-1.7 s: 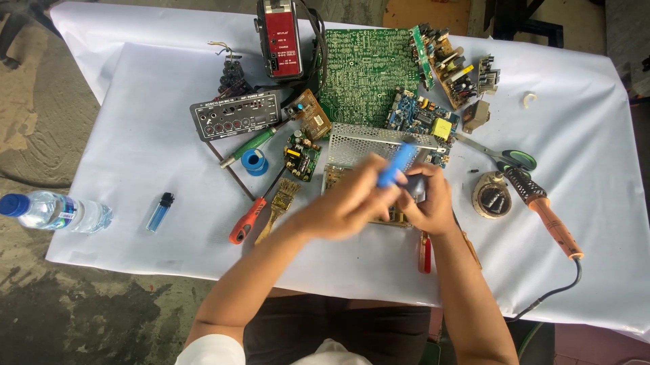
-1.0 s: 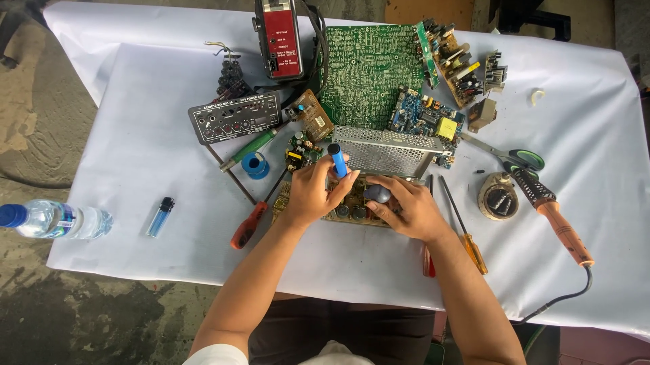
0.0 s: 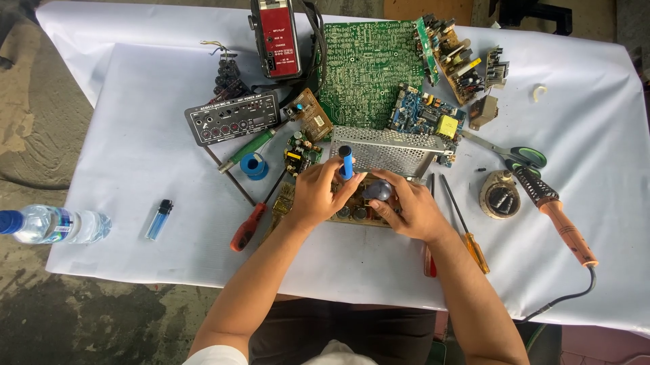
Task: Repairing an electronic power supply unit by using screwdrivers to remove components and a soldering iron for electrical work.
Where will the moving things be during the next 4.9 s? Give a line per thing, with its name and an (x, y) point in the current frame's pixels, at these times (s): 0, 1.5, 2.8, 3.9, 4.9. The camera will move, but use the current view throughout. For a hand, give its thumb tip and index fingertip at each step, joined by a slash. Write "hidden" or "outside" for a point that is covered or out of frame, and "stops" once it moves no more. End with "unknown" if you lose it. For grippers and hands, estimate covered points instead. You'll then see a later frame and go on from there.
blue and silver desoldering pump: (347, 169) (334, 176) (344, 175) (335, 178) (321, 176)
gray-handled tool: (378, 191) (374, 191) (373, 193) (382, 190) (397, 189)
left hand: (361, 176)/(352, 159) (353, 173)/(327, 158) (354, 180)/(341, 158) (347, 177)/(324, 153) (332, 171)/(296, 145)
right hand: (372, 202)/(371, 170) (369, 202)/(367, 176) (367, 204)/(367, 178) (377, 200)/(374, 172) (396, 194)/(394, 172)

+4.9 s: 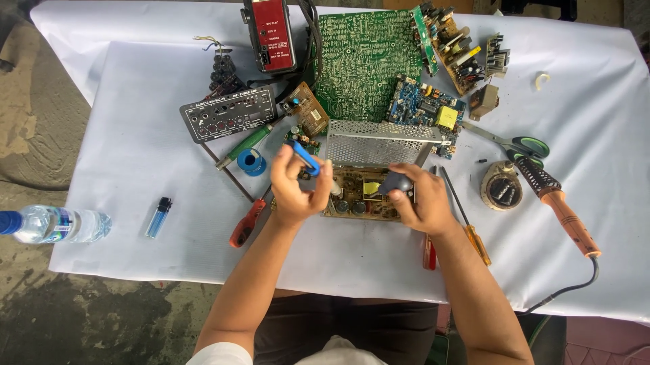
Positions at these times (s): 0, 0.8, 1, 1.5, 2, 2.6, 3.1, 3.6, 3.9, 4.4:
blue and silver desoldering pump: (317, 171) (320, 171) (319, 171) (318, 173) (319, 179) (316, 184) (309, 188) (306, 194) (307, 194) (311, 196)
perforated metal power supply cover: (381, 145) (381, 145) (381, 146) (383, 152) (383, 164) (381, 179) (374, 193) (375, 191) (377, 185) (382, 178)
gray-handled tool: (395, 184) (456, 166) (456, 166) (458, 168) (460, 170) (461, 178) (451, 199) (451, 196) (454, 186) hidden
left hand: (329, 167)/(290, 141) (327, 144)/(322, 121) (331, 145)/(323, 122) (339, 155)/(331, 136) (345, 168)/(337, 147) (349, 189)/(346, 159) (342, 226)/(335, 159) (343, 222)/(329, 167) (345, 211)/(329, 168) (349, 190)/(334, 168)
right hand: (394, 189)/(392, 167) (445, 146)/(451, 126) (447, 144)/(443, 130) (446, 148)/(431, 147) (440, 158)/(432, 154) (430, 173)/(433, 168) (421, 212)/(422, 199) (423, 199)/(418, 185) (428, 184)/(420, 175) (453, 157)/(432, 155)

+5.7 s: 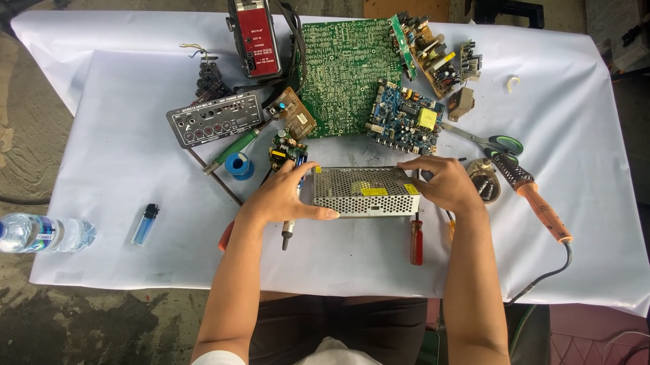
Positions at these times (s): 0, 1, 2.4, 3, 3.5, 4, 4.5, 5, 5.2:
blue and silver desoldering pump: (294, 200) (298, 193) (303, 188) (303, 184) (303, 174) (303, 172) (305, 174) (304, 171) (301, 177)
perforated metal power supply cover: (366, 192) (368, 166) (366, 185) (366, 181) (363, 182) stops
gray-handled tool: (426, 175) hidden hidden hidden hidden hidden hidden hidden (412, 173)
left hand: (333, 221)/(314, 168) (325, 186)/(308, 183) (317, 179)/(325, 177) (314, 180)/(321, 163) (305, 162)/(313, 166) (304, 160)/(313, 164) (310, 167)/(329, 165) (308, 171)/(323, 168) (313, 175)/(327, 160)

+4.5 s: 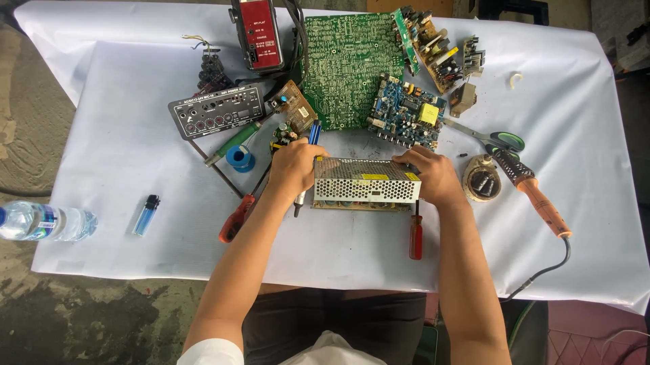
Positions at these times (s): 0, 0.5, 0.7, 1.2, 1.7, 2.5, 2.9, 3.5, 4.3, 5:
blue and silver desoldering pump: (306, 169) (306, 166) (303, 171) (288, 178) (295, 193) (299, 199) (298, 200) (300, 194) (307, 186) (299, 190)
gray-handled tool: hidden hidden (413, 170) (421, 171) (422, 171) (424, 183) (420, 185) (416, 186) (417, 185) (427, 184)
left hand: (311, 162)/(330, 160) (309, 166)/(324, 163) (314, 170)/(328, 155) (325, 159)/(317, 157) (330, 175)/(308, 167) (330, 181)/(312, 173) (330, 184)/(310, 173) (337, 186)/(309, 160) (332, 217)/(327, 152) (317, 171)/(314, 155)
right hand: (400, 178)/(397, 164) (399, 179)/(400, 166) (401, 179)/(400, 167) (408, 175)/(398, 157) (407, 176)/(398, 159) (392, 210)/(401, 156) (390, 218)/(400, 156) (388, 224)/(395, 159) (387, 223)/(393, 160) (396, 189)/(405, 154)

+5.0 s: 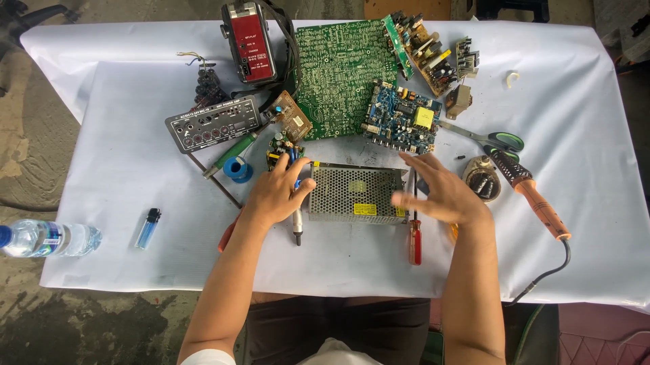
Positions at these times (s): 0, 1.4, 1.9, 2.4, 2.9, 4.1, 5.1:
blue and silver desoldering pump: (296, 198) (299, 220) stops
gray-handled tool: (424, 188) hidden (430, 215) stops
left hand: (313, 179)/(310, 163) (297, 191)/(313, 155) (301, 198)/(316, 165) (319, 230)/(317, 162) (312, 183)/(324, 165) (320, 174)/(329, 169) (323, 178)/(329, 173)
right hand: (392, 194)/(401, 158) (359, 239)/(355, 176) (349, 224)/(346, 180) (345, 218)/(350, 192) (376, 196)/(381, 171) (387, 208)/(386, 173) (389, 198)/(390, 170)

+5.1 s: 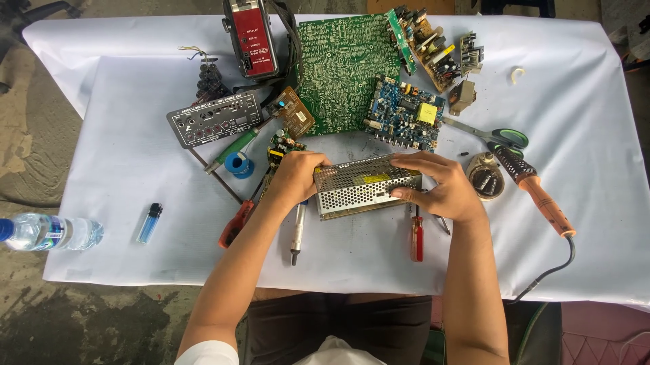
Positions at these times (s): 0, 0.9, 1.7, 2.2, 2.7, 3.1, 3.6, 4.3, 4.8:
left hand: (324, 174)/(330, 169) (348, 236)/(336, 168) (338, 228)/(338, 166) (334, 225)/(337, 164) (336, 234)/(336, 160) (327, 223)/(326, 163) (322, 221)/(335, 165) (335, 228)/(336, 163) (338, 234)/(335, 163)
right hand: (391, 194)/(392, 165) (388, 208)/(394, 140) (387, 221)/(392, 157) (387, 220)/(390, 156) (387, 220)/(389, 156) (386, 221)/(390, 155) (383, 221)/(379, 155) (355, 218)/(351, 163) (352, 219)/(357, 164)

